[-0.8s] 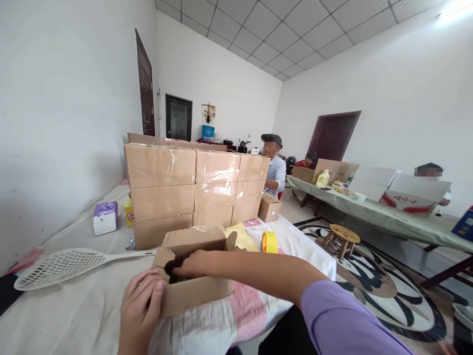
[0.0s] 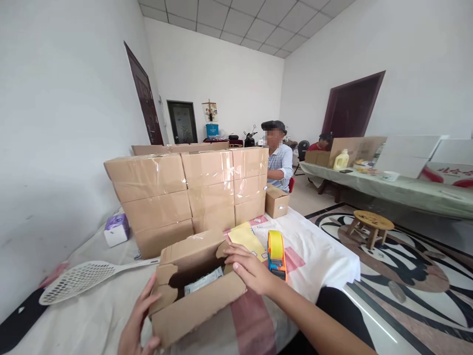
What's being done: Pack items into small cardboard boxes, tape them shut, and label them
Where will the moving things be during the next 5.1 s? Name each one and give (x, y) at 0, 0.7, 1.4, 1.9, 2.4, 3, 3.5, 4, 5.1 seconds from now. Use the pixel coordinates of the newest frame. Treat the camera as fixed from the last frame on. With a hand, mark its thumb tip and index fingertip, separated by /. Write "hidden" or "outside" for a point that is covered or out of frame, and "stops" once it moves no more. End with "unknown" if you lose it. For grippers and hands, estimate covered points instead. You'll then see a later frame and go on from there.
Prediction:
cardboard box with printed, taped flap: (197, 284) (205, 281) (205, 279) (205, 279) (204, 278) (209, 275) (199, 280) stops
orange and blue tape dispenser with yellow roll: (276, 253) (276, 253) (276, 253) (273, 255) (273, 257) (280, 248) (283, 255) (274, 262) (278, 268)
left hand: (162, 325)/(164, 296) (168, 289)/(157, 275) (213, 287)/(199, 266) (212, 286)/(206, 266) (212, 287)/(206, 271) (214, 282)/(210, 260) (269, 297)/(265, 271) (270, 293)/(265, 275) (269, 297)/(272, 299)
right hand: (233, 267)/(222, 268) (238, 256)/(233, 239) (276, 231)/(281, 223) (266, 243)/(264, 240) (271, 241)/(265, 238) (274, 238)/(266, 235) (281, 243)/(269, 237) (273, 241)/(269, 251) (273, 246)/(269, 256)

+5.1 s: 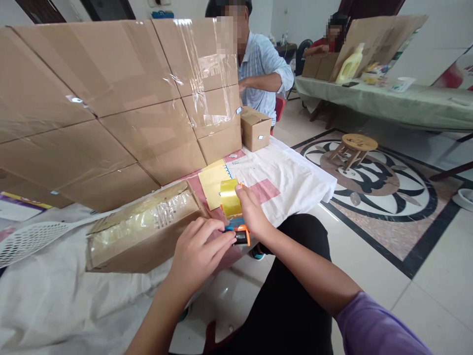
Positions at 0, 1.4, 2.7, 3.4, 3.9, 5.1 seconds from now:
orange and blue tape dispenser with yellow roll: (234, 211) (242, 198) (241, 197) (252, 186) (254, 186) (258, 186)
strip of clear tape: hidden hidden (234, 235) (242, 232) (244, 232) (240, 237)
left hand: (228, 237)/(232, 237) (231, 234)/(228, 225) (232, 228)/(213, 238) (241, 240)/(223, 246) (243, 238)/(241, 243) (238, 245)/(235, 239)
right hand: (236, 183)/(233, 195) (251, 180)/(238, 174) (251, 181)/(237, 186) (265, 163)/(254, 173) (248, 176)/(250, 170) (252, 179)/(255, 171)

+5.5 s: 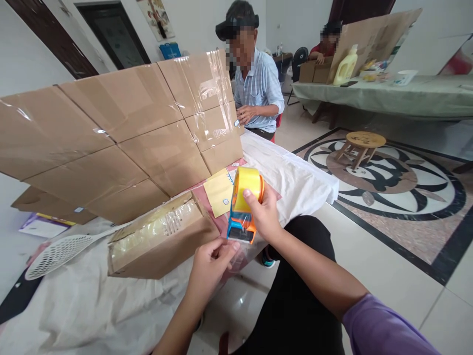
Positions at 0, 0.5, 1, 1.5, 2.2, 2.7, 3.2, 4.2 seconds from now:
orange and blue tape dispenser with yellow roll: (245, 203) (242, 208) (237, 214) (237, 216) (238, 215) (236, 219) (235, 216) (236, 215)
left hand: (237, 242)/(234, 252) (238, 244)/(230, 257) (241, 249)/(227, 267) (239, 248)/(233, 267) (235, 246)/(230, 269) (233, 246)/(227, 270) (230, 244)/(228, 269) (237, 244)/(228, 263)
right hand: (244, 188)/(245, 186) (246, 183)/(240, 187) (239, 187)/(234, 193) (238, 187)/(232, 194) (238, 187)/(232, 194) (235, 189)/(231, 199) (235, 187)/(231, 194) (235, 189)/(232, 194)

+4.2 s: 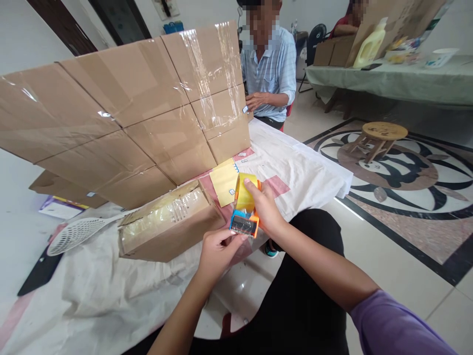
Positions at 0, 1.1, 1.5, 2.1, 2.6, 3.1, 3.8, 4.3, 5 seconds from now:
orange and blue tape dispenser with yellow roll: (246, 204) (255, 185) stops
strip of clear tape: (240, 242) (222, 236) (201, 263) (129, 251) (103, 260) (111, 256) (83, 260) (95, 239) (164, 214)
left hand: (244, 234)/(235, 251) (213, 233)/(212, 203) (188, 266)/(198, 224) (92, 252)/(128, 212) (53, 274)/(117, 221) (65, 276)/(129, 223) (44, 262)/(114, 216) (49, 242)/(81, 228) (149, 235)/(162, 238)
right hand: (244, 178)/(240, 183) (248, 177)/(255, 171) (267, 172)/(274, 171) (249, 193)/(255, 190) (232, 207)/(236, 205) (110, 252)/(136, 244) (75, 279)/(83, 283) (106, 228)/(120, 227) (172, 202)/(176, 200)

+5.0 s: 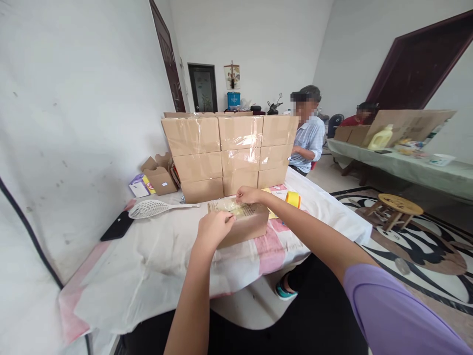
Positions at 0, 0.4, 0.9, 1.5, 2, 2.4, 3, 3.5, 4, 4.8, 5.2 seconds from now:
small blue-bordered label sticker: hidden hidden hidden (269, 204) (272, 205) (275, 207) (262, 214) (261, 216) (261, 215) hidden hidden
left hand: (233, 217)/(235, 223) (236, 214)/(236, 217) (238, 218)/(238, 215) (235, 215)/(235, 213) (230, 213)/(229, 213) (228, 215)/(227, 214) (227, 215)/(227, 214) (227, 215)/(226, 213) (228, 215)/(227, 214) stops
right hand: (237, 204)/(239, 204) (260, 190)/(262, 187) (267, 215)/(267, 211) (270, 205)/(269, 206) (272, 207)/(272, 209) (276, 208)/(278, 211) (264, 216)/(262, 219) (262, 220)/(260, 223) (262, 222)/(255, 217) (262, 231)/(261, 207) (257, 243)/(263, 201)

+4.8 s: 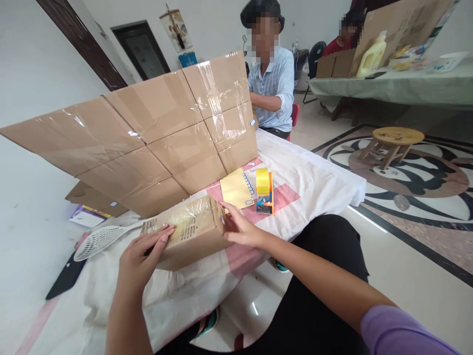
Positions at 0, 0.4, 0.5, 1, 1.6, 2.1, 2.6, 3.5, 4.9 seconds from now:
cardboard box with printed, taped flap: (185, 233) (185, 236) (185, 236) (186, 213) (296, 152) (283, 140) (268, 134) stops
plain open cardboard box: (96, 200) (96, 200) (96, 200) (96, 200) (96, 200) (96, 200) (96, 200) outside (165, 210)
purple and white tissue pack: (86, 218) (86, 218) (86, 218) (86, 218) (86, 218) (86, 218) (86, 218) hidden (81, 207)
left hand: (167, 237)/(172, 232) (165, 240)/(172, 236) (164, 241)/(170, 237) (130, 248)/(121, 232) (192, 236)/(194, 227) (199, 240)/(202, 229) (151, 226)/(152, 218) outside (100, 210)/(88, 209)
right hand: (222, 238)/(218, 206) (217, 257)/(219, 197) (216, 258)/(218, 197) (222, 229)/(234, 177) (296, 168)/(338, 143) (280, 152)/(304, 132) (279, 170)/(279, 166) (279, 171)/(281, 167) unknown

